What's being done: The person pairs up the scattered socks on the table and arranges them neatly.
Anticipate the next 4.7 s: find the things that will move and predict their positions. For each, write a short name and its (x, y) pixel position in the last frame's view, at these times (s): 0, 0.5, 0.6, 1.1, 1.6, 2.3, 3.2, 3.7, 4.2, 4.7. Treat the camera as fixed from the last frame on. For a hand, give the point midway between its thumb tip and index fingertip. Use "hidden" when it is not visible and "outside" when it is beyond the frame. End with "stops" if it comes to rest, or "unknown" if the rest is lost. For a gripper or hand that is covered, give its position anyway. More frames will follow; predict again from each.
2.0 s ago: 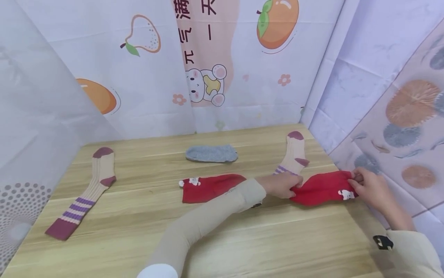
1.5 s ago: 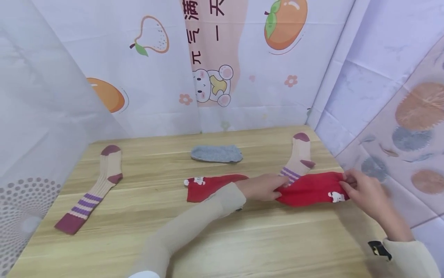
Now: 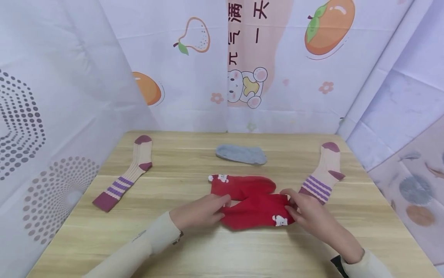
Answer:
red sock with white bear: (257, 212) (246, 219) (245, 220) (246, 220) (246, 220) (244, 217) (239, 187) (241, 187) (243, 185) (242, 177)
red sock with white bear: (242, 186) (242, 186) (242, 186) (242, 186) (242, 186) (242, 186) hidden hidden (224, 178) (225, 168)
left hand: (225, 217) (215, 222) (215, 222) (217, 214) (229, 218) (227, 219) (220, 186) (219, 184) (229, 203) (229, 195)
right hand: (283, 205) (272, 213) (271, 214) (275, 210) (261, 213) (262, 216) (261, 184) (263, 183) (255, 202) (254, 194)

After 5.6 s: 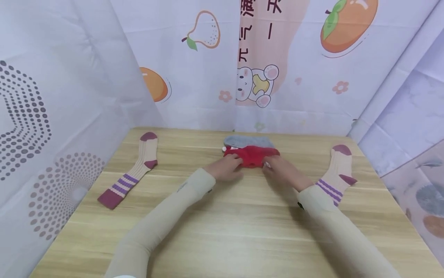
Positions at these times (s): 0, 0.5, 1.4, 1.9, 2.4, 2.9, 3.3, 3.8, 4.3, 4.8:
left hand: (241, 172) (240, 176) (217, 174) (194, 181) (170, 190) (144, 196) (122, 194) (109, 192) (104, 190) (104, 195)
right hand: (263, 170) (263, 174) (241, 170) (226, 167) (210, 162) (187, 155) (170, 149) (153, 138) (147, 134) (146, 136)

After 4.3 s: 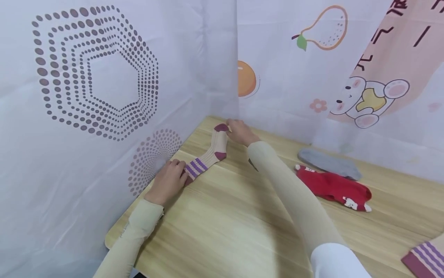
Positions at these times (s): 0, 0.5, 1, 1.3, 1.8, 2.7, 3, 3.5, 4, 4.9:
beige sock with purple stripes: (209, 158) (210, 159) (209, 160) (210, 160) (215, 158) (233, 162) (245, 165) (262, 174) (278, 185) (321, 219)
left hand: (183, 172) (181, 176) (182, 176) (183, 176) (185, 175) (196, 176) (203, 178) (214, 181) (225, 184) (252, 200)
right hand: (226, 128) (222, 128) (223, 131) (226, 127) (240, 120) (267, 126) (283, 132) (308, 143) (331, 161) (383, 213)

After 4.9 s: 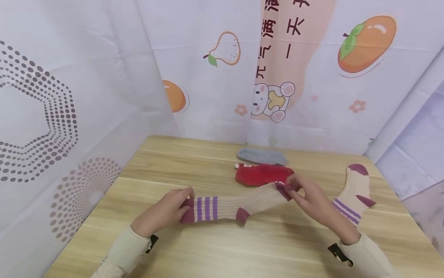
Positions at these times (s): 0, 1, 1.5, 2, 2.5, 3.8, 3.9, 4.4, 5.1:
beige sock with purple stripes: (235, 207) (251, 225) (252, 225) (264, 229) stops
left hand: (188, 207) (205, 215) (206, 213) (217, 205) (241, 202) (321, 211) (324, 212) (336, 215) (334, 219)
right hand: (286, 191) (295, 214) (301, 220) (313, 218) (333, 209) (366, 168) (366, 166) (366, 170) (369, 174)

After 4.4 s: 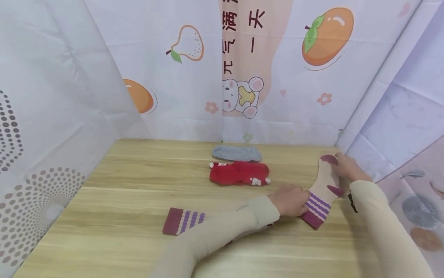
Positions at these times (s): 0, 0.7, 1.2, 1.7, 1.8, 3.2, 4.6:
beige sock with purple stripes: (323, 191) (323, 190) (323, 187) (323, 185) (322, 185) (289, 221) (224, 266)
left hand: (307, 208) (305, 213) (305, 209) (291, 207) (289, 207) (240, 230) (174, 252)
right hand: (337, 161) (339, 165) (344, 157) (356, 152) (357, 152) (342, 195) (284, 267)

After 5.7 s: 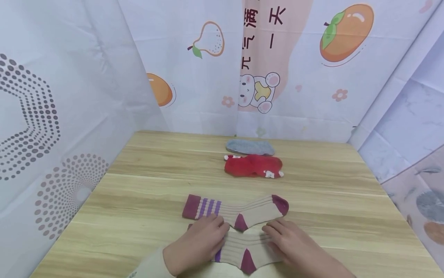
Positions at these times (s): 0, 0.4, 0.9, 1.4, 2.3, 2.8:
beige sock with purple stripes: (243, 249) (243, 249) (243, 248) (242, 239) (240, 211) (241, 211)
left hand: (224, 238) (222, 235) (217, 239) (216, 232) (217, 202) unknown
right hand: (266, 241) (267, 241) (270, 245) (272, 235) (262, 204) unknown

